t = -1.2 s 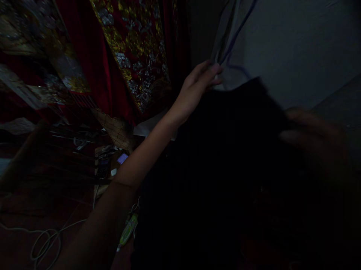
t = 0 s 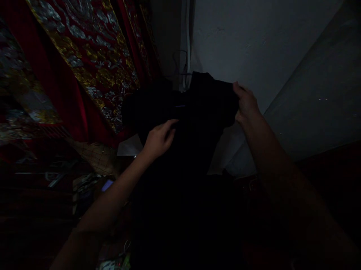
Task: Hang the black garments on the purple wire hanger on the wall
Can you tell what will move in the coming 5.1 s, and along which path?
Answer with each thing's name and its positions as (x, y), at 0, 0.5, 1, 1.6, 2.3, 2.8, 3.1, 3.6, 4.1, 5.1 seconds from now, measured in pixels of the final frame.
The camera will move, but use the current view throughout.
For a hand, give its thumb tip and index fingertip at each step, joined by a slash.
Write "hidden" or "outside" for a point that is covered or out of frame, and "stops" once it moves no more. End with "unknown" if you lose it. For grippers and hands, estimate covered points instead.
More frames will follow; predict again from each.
black garment: (180, 139) (185, 152) (185, 151) (185, 147) (185, 152) (181, 146) (188, 152) (189, 182) (186, 164) (183, 152)
purple wire hanger: (182, 84) (182, 84) (182, 84) (182, 84) (182, 84) (182, 84) (182, 84) (182, 84) (182, 84) (186, 98)
left hand: (174, 132)/(178, 123) (183, 158)/(183, 154) (186, 168)/(188, 162) (185, 165)/(186, 165) (187, 108)/(187, 113) unknown
right hand: (232, 82)/(227, 88) (239, 116)/(239, 111) (187, 160)/(189, 169) (194, 104)/(194, 112) (190, 117)/(189, 124) (193, 147)/(193, 154) (204, 153)/(204, 162) (184, 164)/(183, 154) (192, 121)/(189, 120) (215, 109)/(223, 95)

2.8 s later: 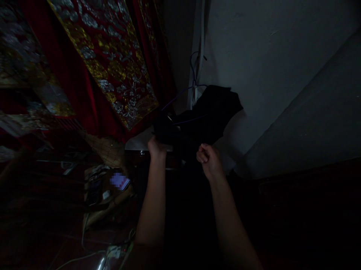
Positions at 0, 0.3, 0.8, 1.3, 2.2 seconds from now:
black garment: (189, 143) (196, 149) (196, 180) (192, 161) (190, 149)
right hand: (202, 144)/(201, 152) (213, 151)/(213, 160) (191, 161)/(191, 151) (200, 118)/(198, 117) (228, 105)/(237, 89)

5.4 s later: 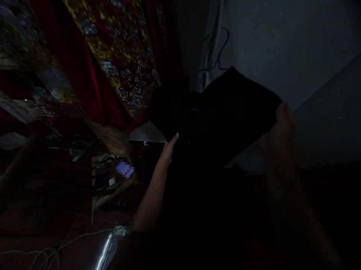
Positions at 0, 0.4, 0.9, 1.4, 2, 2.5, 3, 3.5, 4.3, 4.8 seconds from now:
black garment: (200, 135) (193, 134) (196, 137) (191, 137) (194, 132) (193, 134) (197, 138) (193, 143) (206, 164) (193, 153)
left hand: (179, 133)/(176, 129) (194, 150)/(188, 139) (190, 150)/(183, 140) (174, 143)/(161, 138) (199, 153)/(199, 148) (195, 152)/(193, 155) (213, 86)/(208, 90) (164, 129)/(167, 133) (201, 149)/(201, 149) (171, 127)/(167, 133)
right hand: (281, 110)/(274, 102) (201, 145)/(204, 151) (199, 149)/(201, 163) (201, 147)/(196, 159) (199, 140)/(192, 150) (214, 83)/(213, 89) (206, 92)/(204, 106) (199, 139)/(196, 150) (211, 129)/(208, 122) (221, 114)/(222, 113)

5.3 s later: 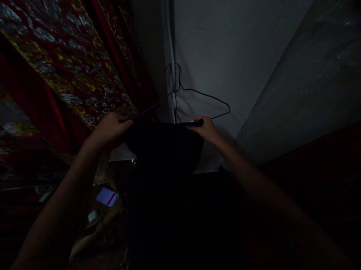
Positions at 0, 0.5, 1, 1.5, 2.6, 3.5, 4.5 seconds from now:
black garment: (166, 161) (169, 160) (189, 150) (185, 153) (171, 151) (181, 151) (178, 148)
purple wire hanger: (179, 100) (176, 101) (178, 95) (177, 98) (163, 95) (171, 101) (171, 101)
left hand: (131, 122)/(127, 129) (152, 107)/(157, 104) (149, 102)/(152, 100) (147, 106)/(147, 106) (155, 84)/(154, 91) (169, 107)/(169, 102) (177, 164)/(179, 165)
right hand: (186, 126)/(192, 126) (191, 128)/(189, 125) (216, 101)/(216, 107) (221, 104)/(214, 109) (184, 175)/(177, 175) (179, 152)/(177, 160) (176, 154)/(180, 156)

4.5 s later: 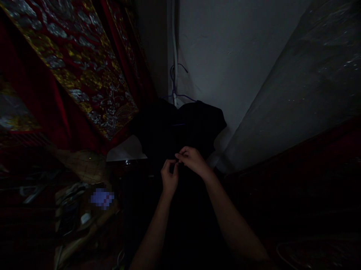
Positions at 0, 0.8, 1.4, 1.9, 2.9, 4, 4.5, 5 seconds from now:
black garment: (178, 149) (177, 151) (179, 152) (173, 151) (187, 173) (179, 157) (187, 150) (183, 147)
left hand: (177, 164)/(178, 165) (180, 165)/(181, 166) (179, 117)/(181, 119) unknown
right hand: (176, 154)/(179, 156) (181, 115)/(181, 122) (180, 117)/(181, 125) (182, 151)/(181, 159) (189, 132)/(184, 128) (209, 118)/(206, 109) unknown

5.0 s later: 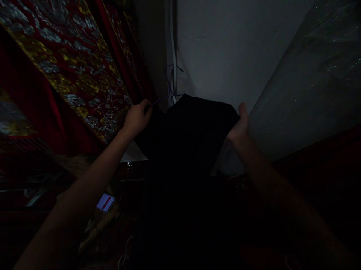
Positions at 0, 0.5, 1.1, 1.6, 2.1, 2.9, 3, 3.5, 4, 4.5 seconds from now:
black garment: (183, 150) (171, 163) (180, 147) (182, 143) (180, 154) (174, 156) (174, 156) (174, 157) (179, 153) (182, 159)
purple wire hanger: (171, 100) (157, 119) (194, 97) (186, 90) (181, 103) stops
left hand: (153, 108)/(154, 107) (167, 106)/(169, 112) (148, 135)/(160, 138) (167, 148)/(161, 143) unknown

